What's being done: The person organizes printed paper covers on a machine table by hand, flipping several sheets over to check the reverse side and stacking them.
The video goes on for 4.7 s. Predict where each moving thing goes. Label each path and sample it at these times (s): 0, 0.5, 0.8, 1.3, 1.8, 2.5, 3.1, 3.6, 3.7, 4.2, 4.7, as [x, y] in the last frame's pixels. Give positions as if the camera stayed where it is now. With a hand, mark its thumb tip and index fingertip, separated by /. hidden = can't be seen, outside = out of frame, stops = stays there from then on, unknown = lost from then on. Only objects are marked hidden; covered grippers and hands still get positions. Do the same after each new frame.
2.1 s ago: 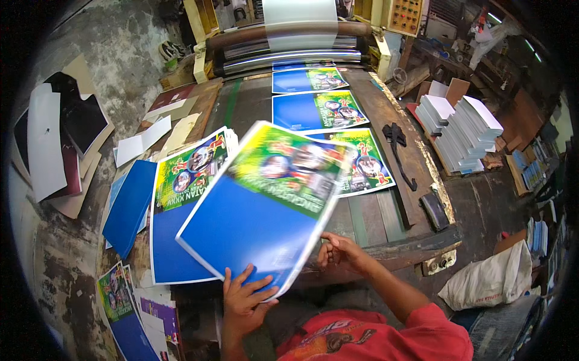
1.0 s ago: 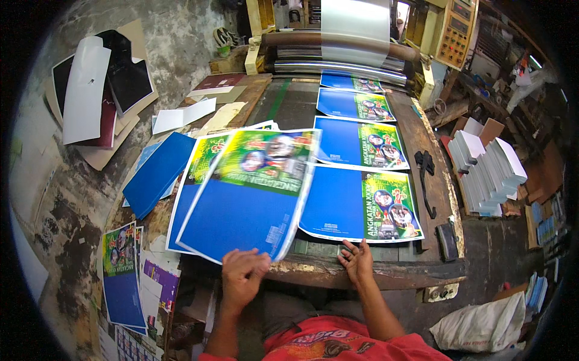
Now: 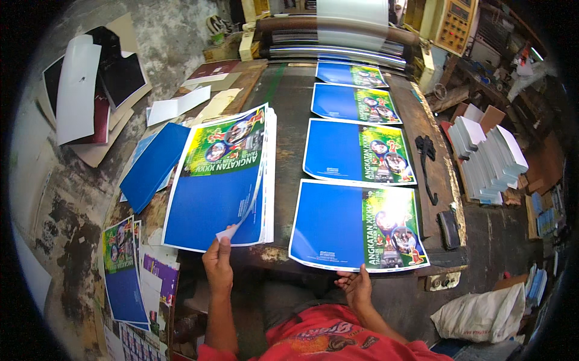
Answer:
blue and green printed cover sheet: [359, 226] [360, 183] [360, 183] [362, 176] [362, 90] stops
blue and green printed cover sheet: [215, 178] [341, 236] [356, 255] [368, 260] [364, 241] [370, 128] stops
blue and green printed cover sheet: hidden [221, 181] [221, 181] [221, 181] [221, 181] [221, 181] [221, 181] [291, 201] [322, 219] [362, 228] [372, 173]
blue and green printed cover sheet: hidden hidden hidden hidden hidden hidden hidden [220, 194] [220, 194] [220, 194] [269, 201]
left hand: [226, 239]/[234, 234] [298, 309]/[299, 289] [277, 257]/[269, 239] [324, 182]/[307, 180] outside [279, 321]/[272, 290] [258, 260]/[252, 246] [281, 286]/[289, 277] [284, 294]/[292, 279] [259, 251]/[254, 238] [276, 274]/[276, 264]
right hand: [365, 266]/[345, 269] [365, 267]/[359, 262] [356, 290]/[347, 293] [354, 295]/[342, 297] [362, 273]/[344, 275] [378, 256]/[368, 250] outside/[354, 347] [343, 262]/[330, 255] [347, 260]/[336, 259] [352, 261]/[337, 266] [364, 244]/[355, 242]

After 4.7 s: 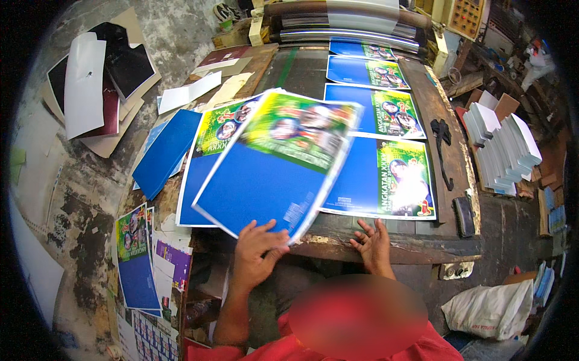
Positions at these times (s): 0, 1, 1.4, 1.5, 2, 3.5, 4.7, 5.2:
blue and green printed cover sheet: [276, 164] [384, 225] [375, 218] [373, 76] stops
blue and green printed cover sheet: [204, 158] [204, 158] [241, 189] [259, 201] [360, 282] [374, 237] [408, 134] [408, 134]
blue and green printed cover sheet: hidden hidden hidden hidden [216, 198] [216, 198] [205, 212] [336, 233]
left hand: [284, 248]/[285, 237] [255, 228]/[257, 217] [236, 247]/[244, 238] [249, 267]/[250, 255] [282, 293]/[256, 254] outside [202, 264]/[214, 256] [277, 301]/[268, 278]
right hand: [379, 220]/[370, 219] [376, 261]/[360, 261] [368, 265]/[372, 253] [370, 267]/[374, 256] [361, 296]/[354, 298] [371, 279]/[371, 265] [350, 267]/[343, 255] [349, 256]/[342, 258]

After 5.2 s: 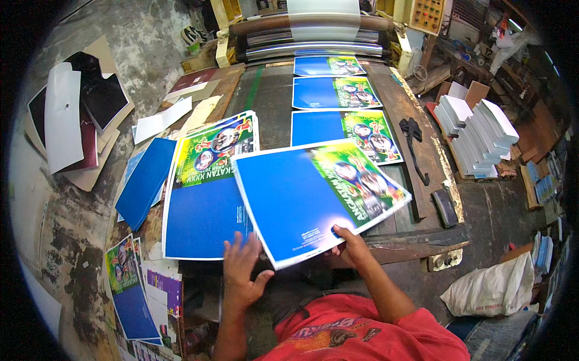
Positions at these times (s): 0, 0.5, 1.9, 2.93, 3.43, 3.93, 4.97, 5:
blue and green printed cover sheet: [318, 199] [354, 194] [370, 139] stops
blue and green printed cover sheet: [206, 188] [213, 184] [363, 228] [357, 177] [352, 174] [330, 81] stops
blue and green printed cover sheet: hidden hidden [347, 281] [390, 239] [378, 264] [381, 229] [339, 111] [339, 111]
blue and green printed cover sheet: hidden hidden [236, 197] [236, 197] [236, 197] [236, 197] [217, 198] [220, 197]
left hand: [273, 268]/[263, 247] [244, 247]/[241, 241] [289, 255]/[299, 256] [301, 263]/[305, 261] [309, 196]/[293, 195] [327, 244]/[306, 211] [219, 251]/[228, 247] [227, 252]/[234, 249]
right hand: [336, 226]/[331, 230] [346, 222]/[334, 229] [341, 282]/[334, 279] [360, 271]/[352, 275] [359, 288]/[350, 292] [366, 258]/[352, 262] [359, 213]/[350, 214] [358, 213]/[351, 214]

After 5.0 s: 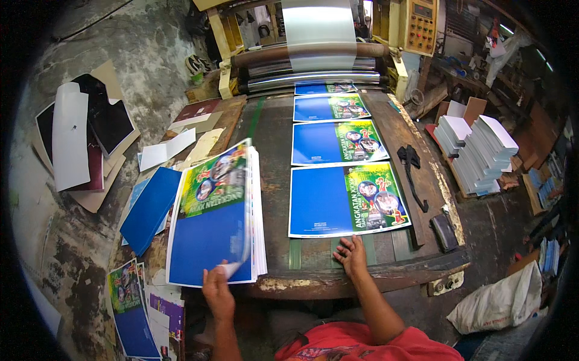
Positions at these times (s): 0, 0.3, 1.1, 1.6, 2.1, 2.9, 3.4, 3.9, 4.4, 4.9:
blue and green printed cover sheet: [211, 215] [308, 224] [343, 231] [325, 204] stops
blue and green printed cover sheet: hidden [206, 215] [203, 219] [316, 253] [350, 278] [339, 245] [323, 182] stops
blue and green printed cover sheet: hidden hidden hidden [209, 219] [209, 219] [213, 221] [339, 258] [351, 284] [343, 264] [333, 253]
left hand: [219, 269]/[227, 267] [278, 298]/[274, 287] [211, 271]/[219, 266] [279, 313]/[286, 298] [244, 271]/[240, 264] [239, 274]/[239, 271] [272, 297]/[258, 278] [259, 279]/[241, 264] [239, 262]/[231, 255] [229, 257]/[224, 256]
right hand: [356, 234]/[349, 235] [339, 253]/[331, 255] [354, 256]/[340, 263] [355, 270]/[343, 272] [353, 311]/[342, 315] [367, 284]/[363, 277] [365, 284]/[357, 286] [362, 315]/[353, 319] [366, 298]/[356, 303] [369, 282]/[355, 290]

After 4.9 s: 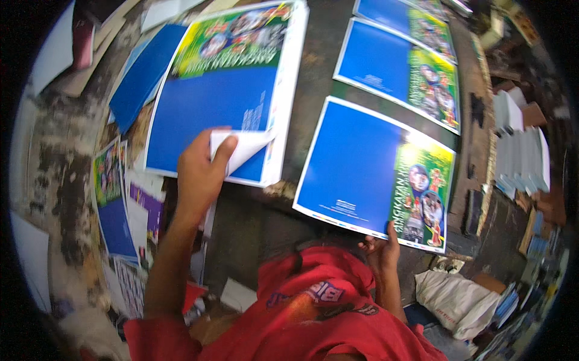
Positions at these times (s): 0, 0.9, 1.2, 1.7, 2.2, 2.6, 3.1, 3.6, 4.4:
blue and green printed cover sheet: [382, 173] [420, 129] [420, 129] [420, 129] [420, 129] [420, 129] [420, 129] hidden hidden
blue and green printed cover sheet: [222, 90] [261, 175] [371, 217] [385, 239] [406, 222] [420, 219] [448, 329] stops
blue and green printed cover sheet: hidden [156, 138] [156, 138] [205, 143] [209, 149] [246, 164] [381, 229] [385, 229] [426, 181]
blue and green printed cover sheet: hidden hidden hidden hidden hidden [164, 146] [164, 146] [214, 164] [366, 280]
left hand: [233, 138]/[226, 134] [254, 237]/[250, 223] [276, 253]/[258, 211] [245, 217]/[240, 198] [240, 218]/[241, 202] [261, 232]/[262, 224] [263, 224]/[259, 208] [234, 218]/[242, 209] [298, 277]/[308, 274]
right hand: [395, 222]/[377, 222] [397, 195]/[374, 182] [366, 220]/[358, 221] [366, 233]/[347, 234] [385, 201]/[361, 198] [388, 195]/[371, 187] [364, 236]/[354, 237] [375, 239]/[354, 237] [382, 245]/[371, 237]

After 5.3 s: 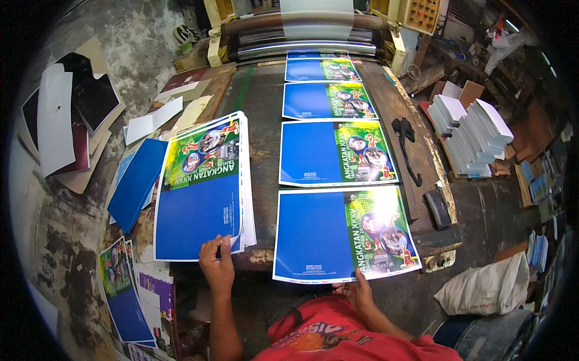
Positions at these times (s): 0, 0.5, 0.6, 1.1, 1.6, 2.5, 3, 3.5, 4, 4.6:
blue and green printed cover sheet: [346, 235] [343, 207] [331, 116] [331, 116] [331, 116] [331, 116] [331, 116] [331, 116] hidden hidden
blue and green printed cover sheet: [199, 188] [197, 189] [196, 190] [279, 200] [345, 245] [348, 211] [336, 161] stops
blue and green printed cover sheet: hidden hidden hidden [184, 189] [198, 190] [194, 191] [281, 199] [345, 246] [347, 231] [346, 202]
blue and green printed cover sheet: hidden hidden hidden hidden hidden hidden [187, 191] [187, 191] [187, 191] [235, 189]
left hand: [227, 241]/[225, 239] [232, 245]/[229, 240] [218, 242]/[223, 239] [266, 277]/[266, 270] [239, 247]/[229, 242] [202, 244]/[211, 241] [271, 281]/[271, 278] [245, 251]/[237, 237] [239, 247]/[233, 234] [253, 261]/[254, 256]
right hand: [360, 269]/[341, 275] [362, 258]/[362, 248] [363, 257]/[366, 247] [355, 240]/[340, 232] [348, 277]/[339, 284] [362, 247]/[351, 245] [359, 243]/[344, 234] [350, 279]/[339, 287] [359, 265]/[340, 272] [371, 252]/[368, 245]

